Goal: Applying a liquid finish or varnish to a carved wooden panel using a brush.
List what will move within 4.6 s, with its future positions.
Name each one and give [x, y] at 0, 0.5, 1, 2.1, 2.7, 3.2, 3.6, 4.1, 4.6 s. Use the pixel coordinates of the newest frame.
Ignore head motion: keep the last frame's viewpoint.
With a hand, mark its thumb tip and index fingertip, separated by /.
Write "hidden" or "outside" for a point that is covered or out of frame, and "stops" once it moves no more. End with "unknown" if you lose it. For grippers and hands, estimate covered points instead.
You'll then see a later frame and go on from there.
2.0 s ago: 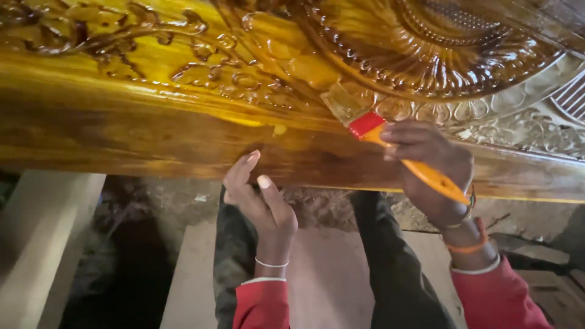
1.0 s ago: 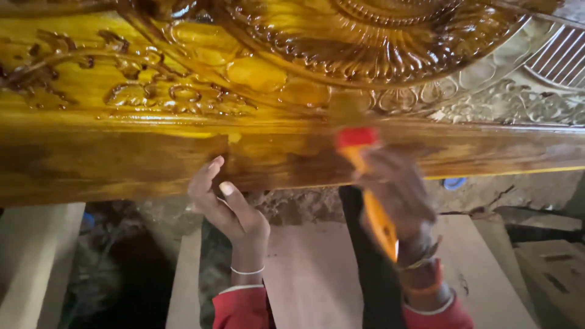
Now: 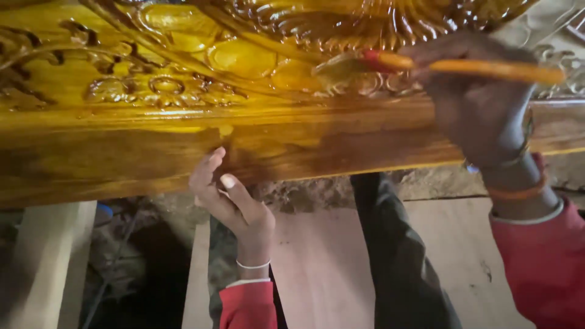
orange-handled paintbrush with red band: [434, 66] [396, 147] [420, 155] [397, 118] [404, 153] [359, 161] [443, 129] [382, 149] [367, 160]
right hand: [420, 67]/[419, 74] [399, 142]/[392, 137] [422, 151]/[410, 141] [366, 110]/[371, 107] [368, 138]/[368, 138] [357, 145]/[350, 142] [404, 130]/[412, 125] [378, 142]/[389, 147] [360, 165]/[356, 160]

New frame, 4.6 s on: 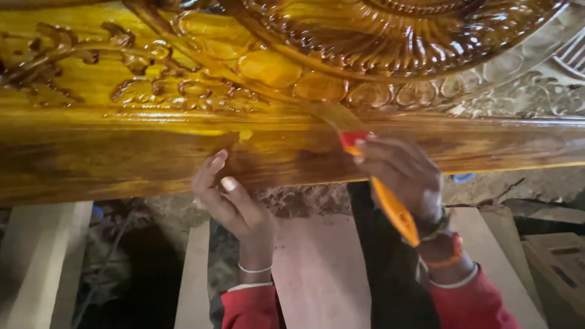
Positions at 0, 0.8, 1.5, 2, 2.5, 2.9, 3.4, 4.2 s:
orange-handled paintbrush with red band: [370, 170] [367, 185] [396, 163] [371, 175] [408, 186] [450, 180] [396, 160] [449, 136]
left hand: [228, 177]/[220, 159] [234, 175]/[226, 158] [242, 175]/[233, 155] [243, 174]/[238, 155] [247, 175]/[242, 157] [259, 172]/[254, 154] [265, 171]/[259, 152] [256, 286]/[259, 269]
right hand: [363, 175]/[360, 169] [353, 162]/[362, 168] [370, 139]/[389, 153] [354, 154]/[366, 157] [401, 166]/[403, 171] [419, 162]/[424, 163] [393, 152]/[396, 146] [430, 120]/[432, 135]

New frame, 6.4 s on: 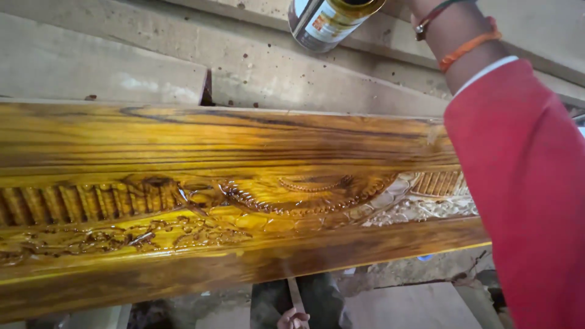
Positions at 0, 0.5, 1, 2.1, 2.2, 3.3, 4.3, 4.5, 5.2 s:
orange-handled paintbrush with red band: hidden hidden [487, 93] [416, 203] [413, 206] [415, 212] [407, 205] [408, 203] [387, 209]
right hand: outside outside [462, 79]/[457, 76] [404, 201]/[408, 198] [404, 200]/[409, 197] [412, 204]/[419, 205] [401, 201]/[406, 201] [403, 206]/[406, 207] [403, 216]/[391, 204]

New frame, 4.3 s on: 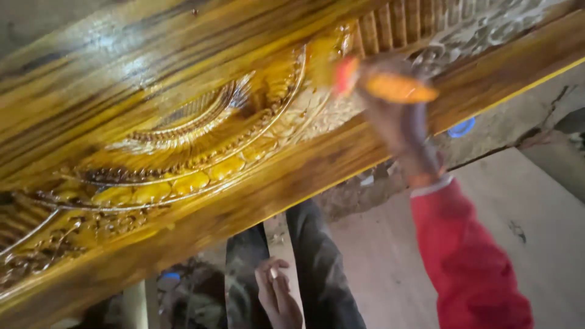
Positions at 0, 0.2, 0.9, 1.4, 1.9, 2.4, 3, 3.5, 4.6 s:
orange-handled paintbrush with red band: [370, 82] [363, 79] [363, 98] [411, 69] [355, 116] [350, 122] [316, 194] [371, 125] hidden
right hand: [358, 80]/[366, 76] [358, 88]/[361, 88] [391, 96]/[369, 85] [380, 76]/[380, 74] [355, 108]/[359, 97] [374, 104]/[376, 86] [381, 78]/[386, 71] [355, 122]/[357, 120] unknown

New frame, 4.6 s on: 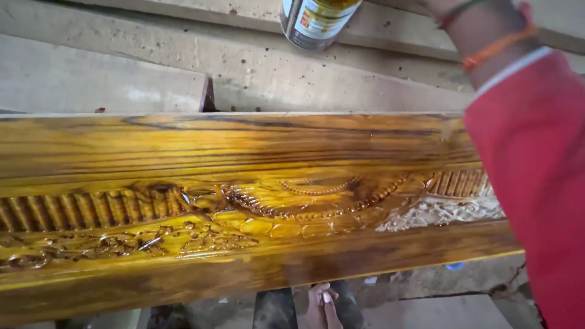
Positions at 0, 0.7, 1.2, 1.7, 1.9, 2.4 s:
orange-handled paintbrush with red band: hidden hidden [451, 123] [390, 250] [424, 222] [417, 233]

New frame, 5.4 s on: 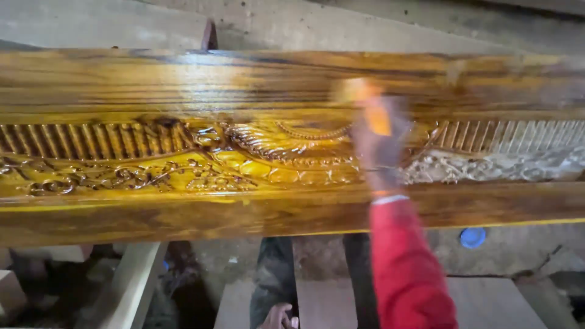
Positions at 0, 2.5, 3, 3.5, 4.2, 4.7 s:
orange-handled paintbrush with red band: [368, 102] [344, 217] [344, 207] [357, 212] [363, 219] [355, 217]
right hand: [366, 104]/[363, 102] [363, 220]/[354, 211] [361, 212]/[352, 202] [372, 214]/[363, 208] [372, 220]/[365, 209] [364, 219]/[357, 208]

